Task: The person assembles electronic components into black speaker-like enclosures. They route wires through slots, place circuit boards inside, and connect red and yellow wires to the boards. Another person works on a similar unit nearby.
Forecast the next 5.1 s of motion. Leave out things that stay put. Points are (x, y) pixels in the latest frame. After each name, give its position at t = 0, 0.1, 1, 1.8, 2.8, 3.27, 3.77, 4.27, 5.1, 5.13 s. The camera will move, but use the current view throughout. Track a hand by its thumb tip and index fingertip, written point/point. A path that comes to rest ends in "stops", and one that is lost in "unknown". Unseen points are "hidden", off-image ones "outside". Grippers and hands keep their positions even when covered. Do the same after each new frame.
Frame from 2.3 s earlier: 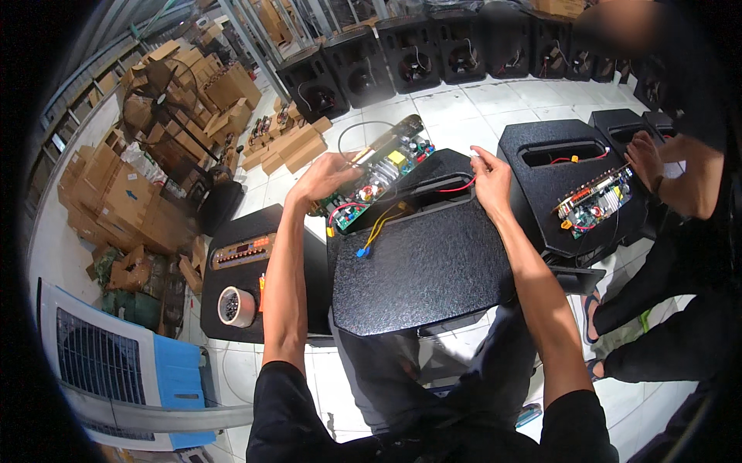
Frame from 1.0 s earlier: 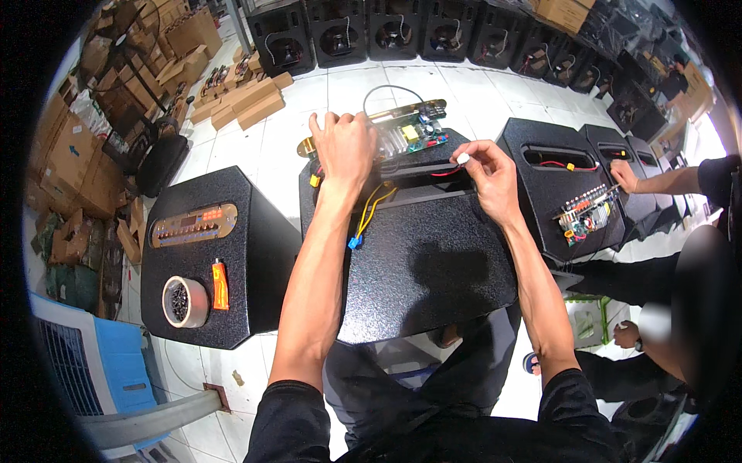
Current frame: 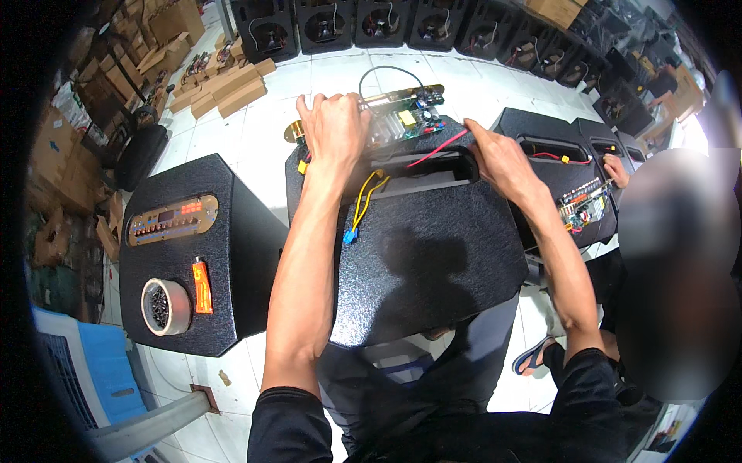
green amplifier circuit board with gold panel: (373, 125) (374, 123) (354, 118) (346, 117) (355, 115) (356, 115) (356, 114) (357, 115) (357, 120) (354, 121)
red and black wire with white connector: (438, 149) (447, 154) (427, 134) (414, 134) (407, 136) (405, 138) (405, 137) (400, 138) stops
left hand: (364, 112)/(355, 104) (366, 111)/(356, 103) (358, 112)/(348, 104) (353, 111)/(341, 99) (359, 111)/(348, 105) (361, 110)/(349, 105) (360, 110)/(348, 98) (360, 109)/(348, 103) stops
right hand: (477, 140)/(475, 134) (491, 148)/(491, 145) (434, 116)/(430, 109) (437, 127)/(429, 113) (437, 127)/(426, 113) (441, 129)/(425, 112) (435, 127)/(425, 114) (429, 122)/(426, 114) (433, 130)/(425, 121) (433, 131)/(424, 120)

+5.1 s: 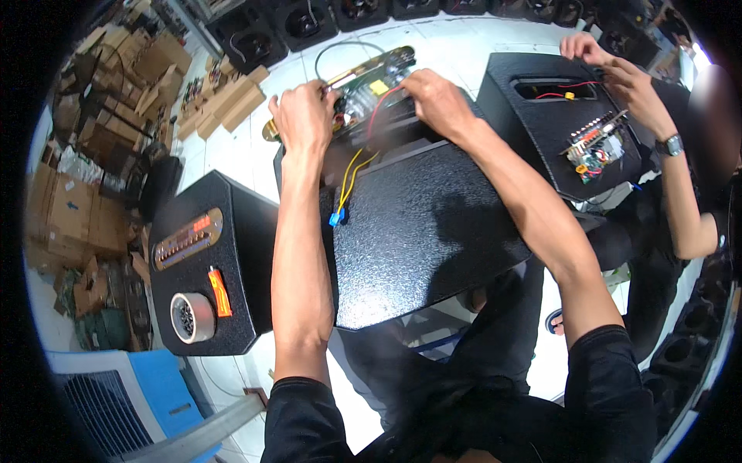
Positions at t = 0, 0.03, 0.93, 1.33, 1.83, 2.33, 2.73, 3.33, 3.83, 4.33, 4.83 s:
second amplifier circuit board with knobs: (596, 146) (596, 146) (596, 146) (596, 146) (596, 146) (596, 146) (596, 146) (584, 124) (579, 128) (546, 84) (546, 85)
left hand: (334, 94)/(324, 91) (333, 94)/(322, 92) (322, 84)/(313, 72) (323, 86)/(313, 73) (333, 86)/(322, 80) (324, 91)/(315, 80) (433, 68)/(416, 40) (574, 128)/(551, 116) (555, 120)/(534, 107) (526, 82)/(509, 82) (537, 82)/(502, 74)
right hand: (414, 90)/(403, 83) (414, 91)/(402, 83) (446, 100)/(447, 94) (448, 103)/(449, 96) (453, 100)/(454, 91) (449, 100)/(450, 94) (441, 106)/(444, 95) (429, 102)/(432, 100) (428, 105)/(432, 101) (416, 104)/(421, 100) (416, 107)/(420, 103)

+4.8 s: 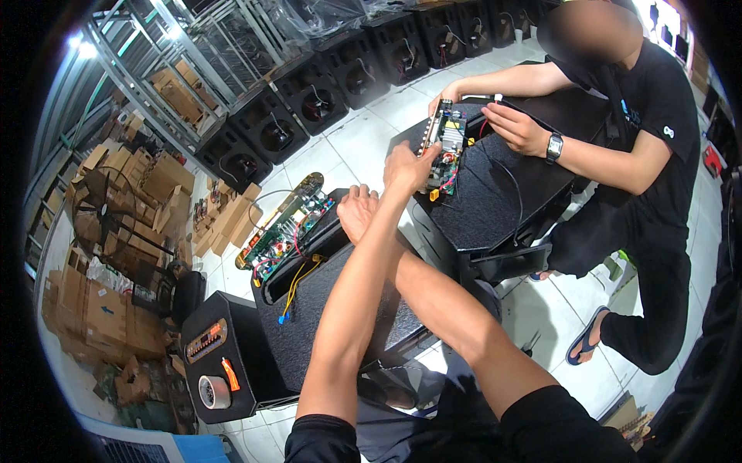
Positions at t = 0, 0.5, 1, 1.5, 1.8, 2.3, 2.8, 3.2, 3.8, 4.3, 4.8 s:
orange glue tube: (230, 374) (230, 374) (230, 374) (230, 374) (230, 374) (230, 374) (230, 374) (230, 374) (230, 374) (230, 374) (232, 354)
left hand: (438, 146)/(413, 151) (362, 197)/(355, 189) (370, 211)/(364, 211) (368, 212)/(361, 209) (371, 213)/(363, 210) (374, 215)/(364, 210) (388, 221)/(382, 217) (360, 315)/(353, 297) (335, 363)/(314, 349) (288, 380)/(281, 377) (241, 354)/(236, 355)
right hand: (351, 210)/(355, 205) (360, 210)/(361, 193) (368, 201)/(374, 190) (370, 198)/(374, 191) (371, 198)/(374, 190) (370, 198)/(372, 184) (377, 199)/(378, 187) (396, 262)/(397, 234) (421, 328)/(422, 300) (435, 315)/(438, 292) (441, 314)/(443, 293)

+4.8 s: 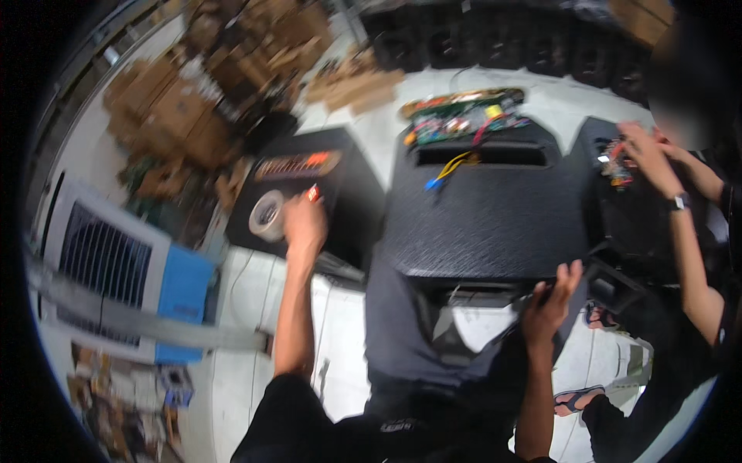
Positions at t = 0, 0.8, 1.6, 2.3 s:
orange glue tube: (314, 194) (495, 331) (534, 242) (576, 171)
left hand: (322, 200)/(315, 199) (500, 326)/(496, 316) (455, 242)/(456, 262) (439, 156)/(431, 156)
right hand: (547, 283)/(563, 266) (510, 329)/(519, 304) (518, 252)/(530, 222) (571, 166)/(561, 164)

